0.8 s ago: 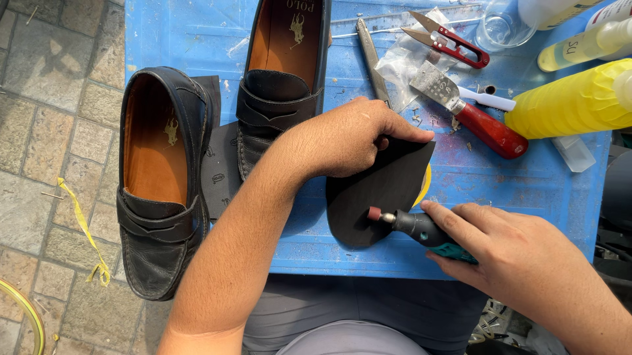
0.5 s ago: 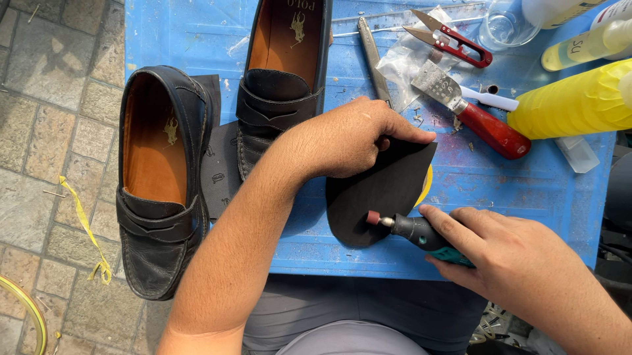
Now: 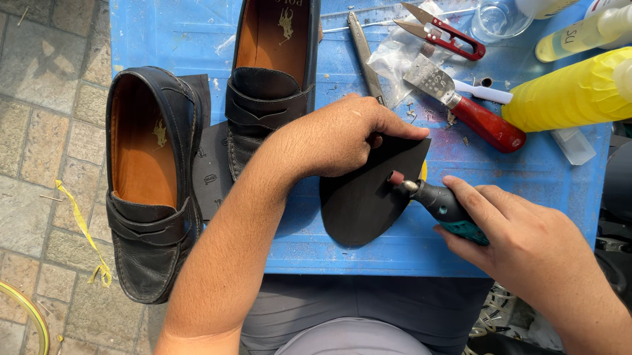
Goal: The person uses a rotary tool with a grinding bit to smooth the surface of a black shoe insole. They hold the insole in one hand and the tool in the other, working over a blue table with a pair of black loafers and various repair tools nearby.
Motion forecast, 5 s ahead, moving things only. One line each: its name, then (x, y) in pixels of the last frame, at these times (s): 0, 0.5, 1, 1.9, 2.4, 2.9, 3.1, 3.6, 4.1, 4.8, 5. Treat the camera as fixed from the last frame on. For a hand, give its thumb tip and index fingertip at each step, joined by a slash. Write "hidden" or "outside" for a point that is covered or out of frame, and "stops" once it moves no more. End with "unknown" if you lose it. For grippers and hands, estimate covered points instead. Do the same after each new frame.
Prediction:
black shoe insole: (371, 191) (375, 182) (370, 176) (370, 176) (374, 175) (374, 172) (379, 188) (464, 144) (444, 166) (414, 203) (413, 208)
teal and black rotary tool: (464, 223) (514, 211) (465, 200) (508, 234) (529, 211) (522, 194) (526, 195) (554, 208) stops
left hand: (373, 156)/(430, 132) (372, 133)/(415, 101) (458, 293)/(431, 233) (380, 239)/(364, 211) (377, 210)/(301, 133) (364, 188)/(361, 152) (363, 177)/(366, 153) (459, 120)/(465, 40) (461, 119)/(430, 13) (376, 106)/(368, 75) (335, 137)/(346, 120)
right hand: (451, 237)/(451, 180) (499, 208)/(503, 157) (485, 169)/(441, 139) (497, 238)/(499, 190) (502, 229)/(510, 176) (492, 212)/(517, 157) (490, 207)/(517, 157) (493, 168)/(461, 137) (469, 179)/(440, 145) (479, 209)/(422, 179) (480, 213)/(435, 182)

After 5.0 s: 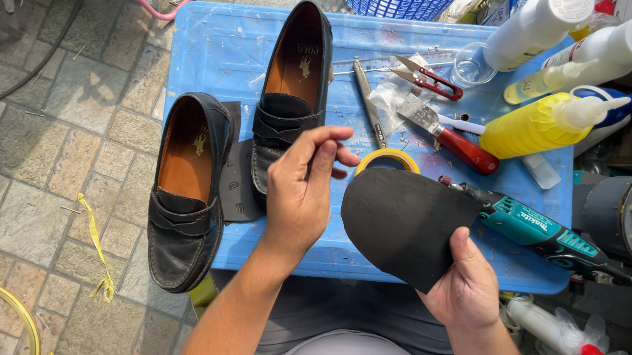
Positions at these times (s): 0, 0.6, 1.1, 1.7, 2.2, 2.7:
black shoe insole: (407, 225) (391, 233) (392, 233) (397, 230) stops
left hand: (339, 155)/(349, 143) (334, 216)/(345, 195) (346, 230)/(344, 199) (336, 231)/(343, 201) (336, 239)/(342, 206) (337, 235)/(341, 207)
right hand: (467, 230)/(427, 203) (420, 254)/(407, 230) (420, 254)/(406, 229) (423, 251)/(410, 228) stops

